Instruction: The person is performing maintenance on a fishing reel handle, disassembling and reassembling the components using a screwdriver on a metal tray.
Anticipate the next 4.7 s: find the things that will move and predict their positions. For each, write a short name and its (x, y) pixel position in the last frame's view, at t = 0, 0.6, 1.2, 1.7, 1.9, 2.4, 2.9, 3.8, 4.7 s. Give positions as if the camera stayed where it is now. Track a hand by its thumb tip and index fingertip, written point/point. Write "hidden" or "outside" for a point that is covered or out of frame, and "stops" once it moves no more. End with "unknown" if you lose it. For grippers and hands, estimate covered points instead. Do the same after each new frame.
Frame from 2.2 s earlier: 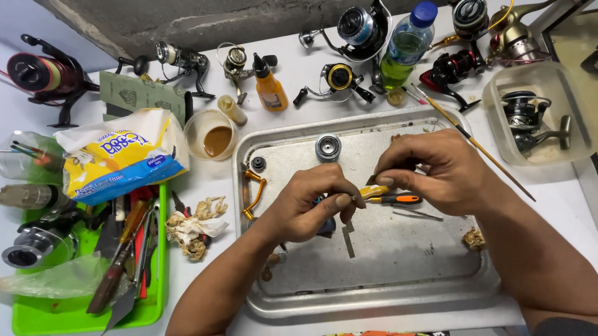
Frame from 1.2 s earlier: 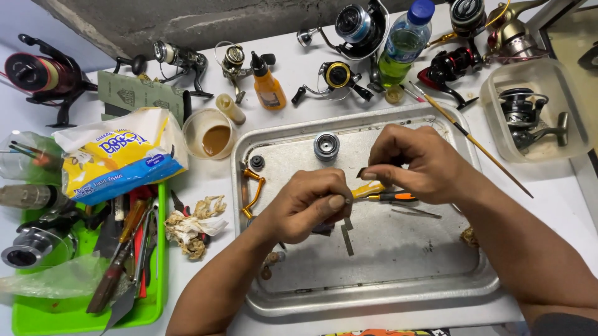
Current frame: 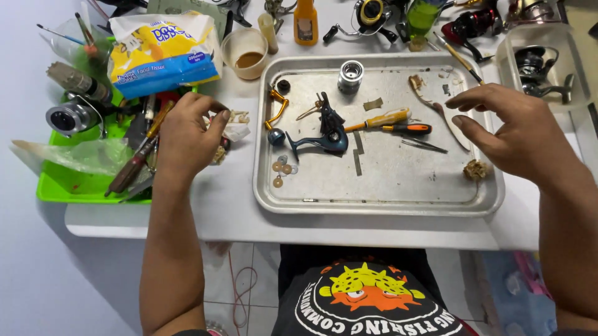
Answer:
crumpled stained tissue: (227, 133) (281, 117) (391, 159) (376, 167) (394, 160) (368, 162) (372, 183) (377, 192) (370, 182)
left hand: (226, 114)/(221, 114) (268, 128)/(268, 125) (352, 140)/(359, 142) (358, 145)/(361, 158) (363, 150)/(372, 155) (367, 165)/(368, 160) (371, 169)/(368, 161) (373, 189)/(378, 160) (364, 173)/(364, 167)
right hand: (458, 123)/(451, 105) (425, 133)/(421, 110) (386, 136)/(392, 115) (376, 148)/(372, 146) (385, 135)/(380, 124) (388, 148)/(385, 130) (378, 170)/(381, 157) (389, 173)/(395, 163) (375, 168)/(378, 160)

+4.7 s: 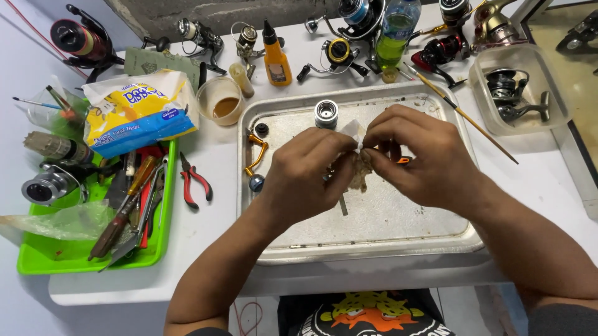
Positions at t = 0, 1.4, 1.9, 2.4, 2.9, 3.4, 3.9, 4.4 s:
crumpled stained tissue: (358, 159) (320, 160) (334, 173) (337, 176) (341, 174) stops
small black and orange screwdriver: (402, 160) (412, 150) (399, 172) (400, 172) (397, 164) (396, 161) (395, 165) hidden
left hand: (353, 154)/(352, 147) (317, 143)/(321, 136) (335, 156)/(336, 151) (339, 160)/(341, 154) (338, 153)/(342, 150) stops
right hand: (365, 150)/(367, 141) (425, 161)/(402, 142) (397, 174)/(385, 155) (402, 167)/(385, 152) (378, 171)/(369, 151) (380, 169)/(378, 147) (374, 174)/(368, 157) (366, 164)/(362, 160)

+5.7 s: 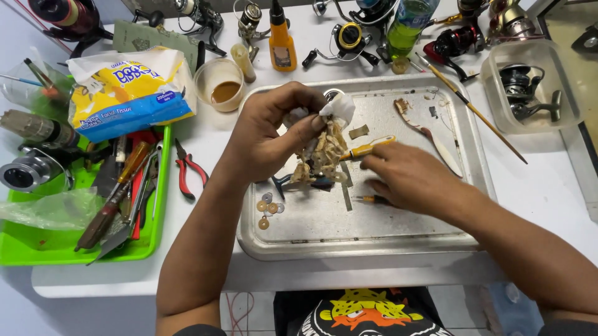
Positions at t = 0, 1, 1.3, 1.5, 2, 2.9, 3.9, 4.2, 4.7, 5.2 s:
crumpled stained tissue: (326, 142) (344, 155) (342, 156) (342, 156) (344, 156) (330, 148) (346, 144) stops
long yellow screwdriver: (368, 148) (452, 150) (449, 151) (449, 151) (450, 150) (428, 137) (445, 124) (445, 127) (445, 119) (446, 121)
left hand: (321, 120)/(325, 112) (340, 133)/(341, 127) (340, 132)/(342, 126) (340, 133)/(341, 127) (343, 134)/(345, 128) (326, 123)/(327, 116) (338, 126)/(340, 120) (335, 124)/(337, 120) (337, 123)/(339, 120) (336, 122)/(338, 115)
right hand: (369, 186)/(366, 170) (452, 167)/(465, 138) (452, 167)/(464, 140) (454, 167)/(464, 140) (453, 167)/(463, 140) (489, 127)/(468, 106) (493, 129)/(499, 104) (483, 142)/(511, 97) (533, 124)/(489, 86) (476, 141)/(502, 79)

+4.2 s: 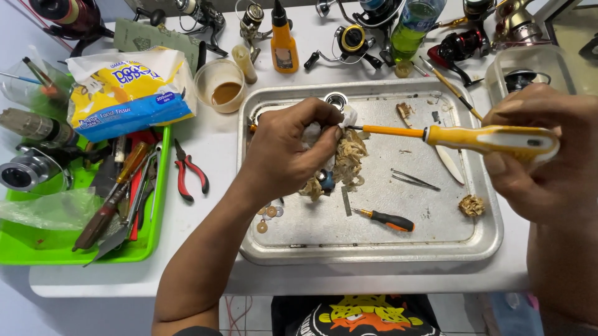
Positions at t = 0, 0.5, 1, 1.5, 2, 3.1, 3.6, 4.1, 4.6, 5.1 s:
long yellow screwdriver: (450, 136) (451, 129) (450, 130) (446, 130) (449, 127) (445, 122) (444, 125) (444, 120) (441, 124) (445, 118)
right hand: (489, 151)/(519, 107) (542, 136)/(497, 95) (482, 151)/(510, 88) (504, 118)/(473, 98) (487, 145)/(506, 95) (485, 127)/(510, 86) (524, 137)/(499, 92) (493, 139)/(523, 88) (492, 117)/(470, 97) (511, 128)/(488, 82)

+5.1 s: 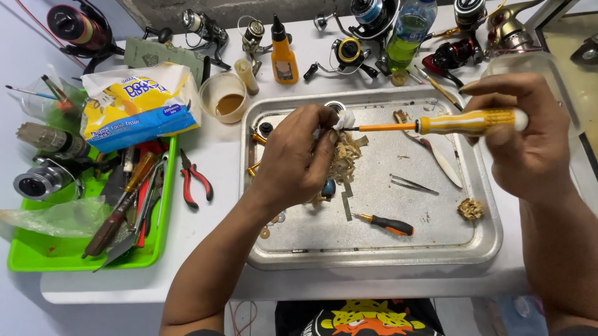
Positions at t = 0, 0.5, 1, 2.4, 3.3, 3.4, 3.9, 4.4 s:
crumpled stained tissue: (344, 151) (342, 150) (342, 151) (345, 152) (341, 149) (340, 145) (360, 163) (379, 177)
long yellow screwdriver: (436, 124) (433, 124) (430, 128) (431, 122) (430, 118) (433, 116) (396, 153) (379, 159)
left hand: (332, 137)/(334, 128) (329, 135)/(331, 126) (330, 137)/(332, 128) (332, 138)/(334, 128) (328, 134)/(331, 123) (325, 131)/(329, 119) (348, 148)/(353, 141) (375, 167)/(373, 161)
right hand: (497, 132)/(476, 90) (482, 136)/(494, 92) (500, 106)/(472, 102) (488, 124)/(491, 79) (474, 126)/(488, 76) (479, 129)/(483, 94) (407, 163)/(392, 151) (390, 165)/(392, 158)

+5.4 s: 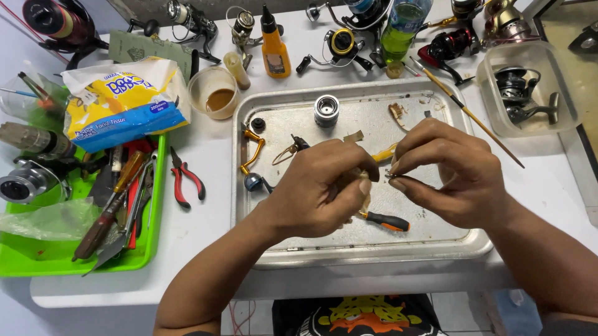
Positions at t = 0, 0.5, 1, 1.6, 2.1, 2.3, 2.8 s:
crumpled stained tissue: (361, 194) (360, 213) (298, 177) (175, 147) (200, 163) stops
dark blue fishing reel body: (295, 154) (295, 154) (295, 154) (295, 154) (295, 154) (292, 177) (273, 175)
tiny metal reel part: (390, 175) (386, 180) (407, 138) hidden hidden hidden hidden
left hand: (359, 187)/(373, 182) (376, 183)/(377, 181) (298, 134)/(299, 137) (184, 89)/(167, 109) (292, 172)/(287, 155) (293, 160)/(293, 158) (263, 149)/(278, 118)
right hand: (391, 185)/(398, 170) (387, 183)/(396, 174) (410, 144)/(412, 139) (378, 145)/(381, 136) (330, 161)/(332, 149) (304, 164)/(308, 149) (317, 164)/(321, 156)

